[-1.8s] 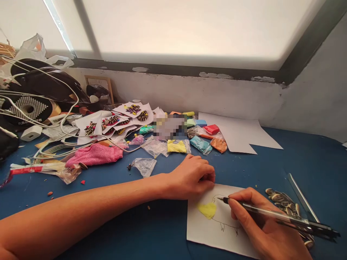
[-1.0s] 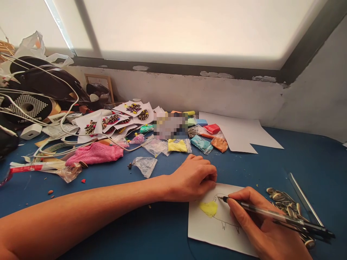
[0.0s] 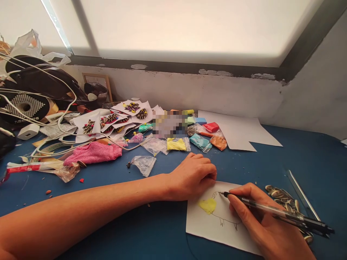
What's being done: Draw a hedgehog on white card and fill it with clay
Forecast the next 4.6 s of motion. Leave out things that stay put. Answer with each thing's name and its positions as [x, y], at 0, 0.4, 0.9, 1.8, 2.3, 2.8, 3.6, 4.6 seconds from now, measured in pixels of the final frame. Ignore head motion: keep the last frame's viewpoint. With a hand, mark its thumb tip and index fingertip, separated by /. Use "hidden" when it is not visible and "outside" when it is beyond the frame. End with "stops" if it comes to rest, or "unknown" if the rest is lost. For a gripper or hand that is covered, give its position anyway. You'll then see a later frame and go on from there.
black and clear pen: [277, 212] [279, 213] [283, 212] [288, 213] [285, 214] [290, 215] [290, 216] [303, 222]
left hand: [210, 179]/[209, 182] [211, 179]/[209, 184] [210, 180]/[209, 184] [211, 180]/[210, 183] [211, 180]/[210, 183] [211, 179]/[210, 183] [211, 179]/[210, 183] [214, 181]/[220, 182]
right hand: [230, 194]/[231, 200] [231, 196]/[231, 203] [233, 194]/[232, 200] [237, 194]/[238, 202] [236, 193]/[236, 203] [238, 196]/[237, 205] [239, 195]/[239, 205] [246, 196]/[246, 207]

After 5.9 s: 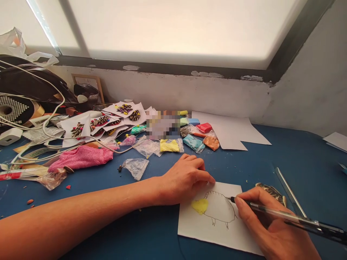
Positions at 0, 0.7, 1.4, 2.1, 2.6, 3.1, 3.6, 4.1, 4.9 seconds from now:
black and clear pen: [288, 218] [285, 218] [287, 214] [287, 215] [289, 217] [280, 221] [269, 217] [265, 216] [270, 217]
right hand: [238, 196]/[238, 208] [235, 199]/[236, 210] [236, 198]/[236, 208] [233, 198]/[236, 209] [236, 197]/[239, 210] [230, 202]/[231, 208] [221, 199]/[222, 205] stops

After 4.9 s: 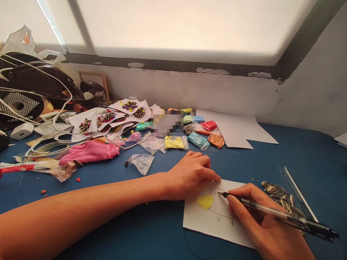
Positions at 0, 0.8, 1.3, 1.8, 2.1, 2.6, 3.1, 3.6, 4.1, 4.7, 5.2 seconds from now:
black and clear pen: [279, 214] [286, 214] [281, 214] [289, 214] [289, 216] [288, 216] [291, 216] [291, 217] [297, 218] [296, 218] [299, 215]
right hand: [229, 196]/[228, 200] [235, 195]/[235, 201] [234, 193]/[232, 201] [235, 196]/[237, 203] [236, 194]/[236, 201] [237, 195]/[236, 203] [236, 197]/[237, 204] [238, 196]/[239, 205] [242, 195]/[243, 207] [241, 196]/[243, 209] [244, 195]/[246, 210]

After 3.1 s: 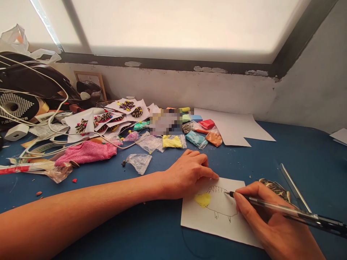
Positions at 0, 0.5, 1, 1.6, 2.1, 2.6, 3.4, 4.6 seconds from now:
black and clear pen: [287, 212] [287, 212] [293, 213] [292, 213] [295, 210] [295, 210] [278, 217] [271, 214]
right hand: [234, 194]/[235, 202] [236, 193]/[236, 202] [239, 193]/[240, 204] [239, 193]/[240, 206] [242, 192]/[243, 207] [242, 192]/[245, 208] [222, 195]/[224, 202] [223, 197]/[223, 206]

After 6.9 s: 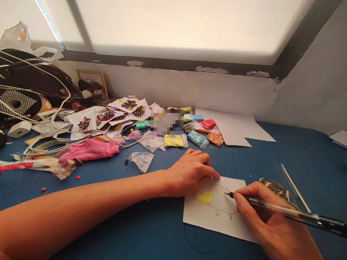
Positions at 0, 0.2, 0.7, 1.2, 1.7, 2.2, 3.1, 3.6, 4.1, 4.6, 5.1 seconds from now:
black and clear pen: [286, 212] [285, 212] [285, 212] [288, 211] [291, 211] [299, 216] [296, 220] [297, 219] [300, 218] [301, 217] [303, 216]
right hand: [236, 192]/[237, 204] [233, 192]/[233, 201] [234, 192]/[236, 205] [237, 191]/[237, 204] [240, 193]/[240, 206] [244, 197]/[244, 207] [242, 195]/[242, 206] [242, 197]/[243, 210] [244, 195]/[244, 208] [246, 196]/[247, 212] [247, 196]/[249, 210]

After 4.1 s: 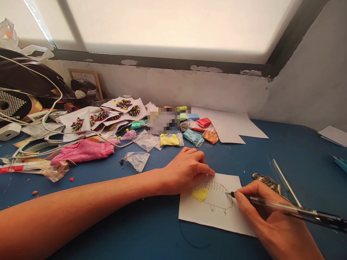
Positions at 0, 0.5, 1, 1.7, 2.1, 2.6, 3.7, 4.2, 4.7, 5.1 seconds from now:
black and clear pen: [288, 209] [289, 208] [291, 207] [290, 208] [282, 217] [266, 212] [270, 212] [269, 212] [278, 211] [271, 210]
right hand: [236, 190]/[237, 202] [238, 191]/[240, 206] [239, 191]/[242, 204] [241, 191]/[243, 206] [232, 198]/[233, 205] [219, 194]/[219, 198] [222, 193]/[223, 201] [222, 193]/[223, 202] [227, 191]/[228, 199] [225, 192]/[226, 202]

